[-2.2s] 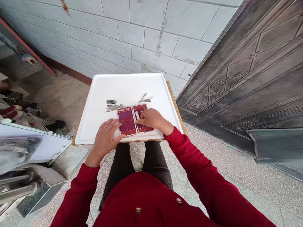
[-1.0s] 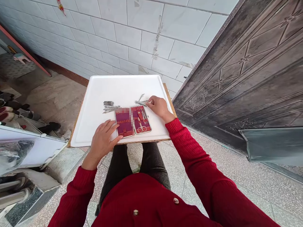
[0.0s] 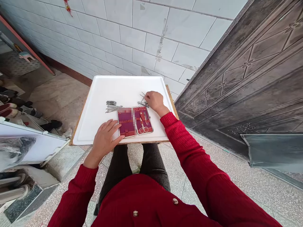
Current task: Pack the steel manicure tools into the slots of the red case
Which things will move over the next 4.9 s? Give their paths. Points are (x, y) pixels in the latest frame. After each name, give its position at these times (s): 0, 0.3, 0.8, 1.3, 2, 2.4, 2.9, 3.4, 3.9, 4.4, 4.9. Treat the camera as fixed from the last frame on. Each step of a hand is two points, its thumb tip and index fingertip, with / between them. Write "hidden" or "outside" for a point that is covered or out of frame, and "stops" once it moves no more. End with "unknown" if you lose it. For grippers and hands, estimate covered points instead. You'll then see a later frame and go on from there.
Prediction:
small steel scissors: (143, 128) (143, 128) (143, 128) (144, 129) (147, 134) (154, 112) (151, 106) hidden hidden hidden hidden
right hand: (149, 98)/(146, 101) (148, 100)/(146, 102) (146, 124)/(147, 126) (149, 128)/(149, 129) (154, 134)/(155, 134) (159, 113)/(159, 114) (154, 109)/(153, 112) unknown

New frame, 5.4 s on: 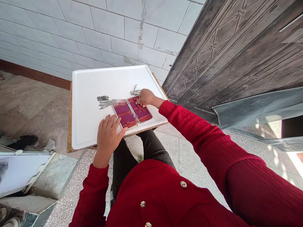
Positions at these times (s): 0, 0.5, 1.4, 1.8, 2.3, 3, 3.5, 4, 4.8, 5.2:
small steel manicure tool: (139, 103) (136, 96) (139, 92) (138, 92) hidden hidden hidden hidden hidden hidden
left hand: (125, 127)/(122, 119) (123, 127)/(121, 120) (124, 127)/(119, 121) (120, 125)/(118, 121) (122, 131)/(119, 126) (120, 132)/(117, 127) (120, 134)/(119, 129) (119, 126)/(120, 122) stops
right hand: (138, 105)/(139, 105) (135, 99)/(137, 101) (142, 97)/(141, 98) (145, 108)/(145, 110) (146, 113)/(146, 113) (145, 113)/(145, 113) (146, 114)/(145, 115) (146, 115)/(145, 116) (126, 106)/(125, 109) (110, 104)/(108, 107)

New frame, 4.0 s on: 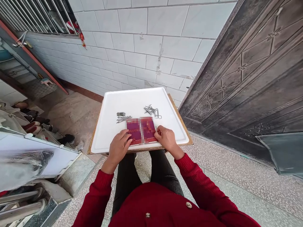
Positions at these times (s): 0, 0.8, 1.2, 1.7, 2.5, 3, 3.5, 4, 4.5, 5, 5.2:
right hand: (157, 132)/(156, 134) (139, 122)/(137, 124) (126, 118)/(125, 121) (128, 117)/(127, 120) (128, 117)/(128, 120) (126, 120)/(125, 122) (128, 117)/(127, 120) (128, 116)/(128, 118) (127, 117)/(127, 119) (126, 119)/(126, 121) (125, 119)/(125, 121)

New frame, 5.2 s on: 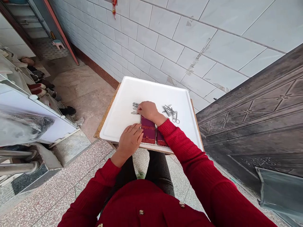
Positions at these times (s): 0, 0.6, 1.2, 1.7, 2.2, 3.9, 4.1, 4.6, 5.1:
thin steel manicure pick: hidden hidden hidden hidden (134, 106) (131, 110) (133, 108) (135, 107) (141, 112)
right hand: (140, 110)/(139, 113) (140, 109)/(139, 111) (139, 109)/(138, 112) (136, 112)/(137, 110) (137, 107)/(136, 108) (132, 114)/(131, 113) (133, 111)/(134, 114) (137, 115)/(135, 109) (144, 116)/(141, 112)

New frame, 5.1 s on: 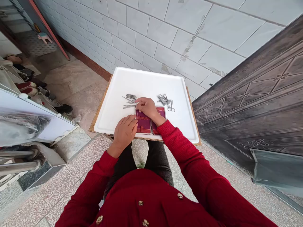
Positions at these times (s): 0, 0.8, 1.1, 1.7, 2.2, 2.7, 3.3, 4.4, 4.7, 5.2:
thin steel manicure pick: (134, 104) (135, 104) (136, 104) (138, 105) (139, 106) (139, 106) (138, 108) (139, 107) (140, 106) (139, 108)
right hand: (138, 107)/(135, 104) (138, 107)/(136, 104) (138, 107)/(135, 104) (139, 106)/(135, 108) (139, 106)/(135, 108) (139, 107)/(136, 109) (139, 108)/(137, 110) (139, 108)/(136, 111) (142, 105)/(138, 108) (140, 110)/(136, 110)

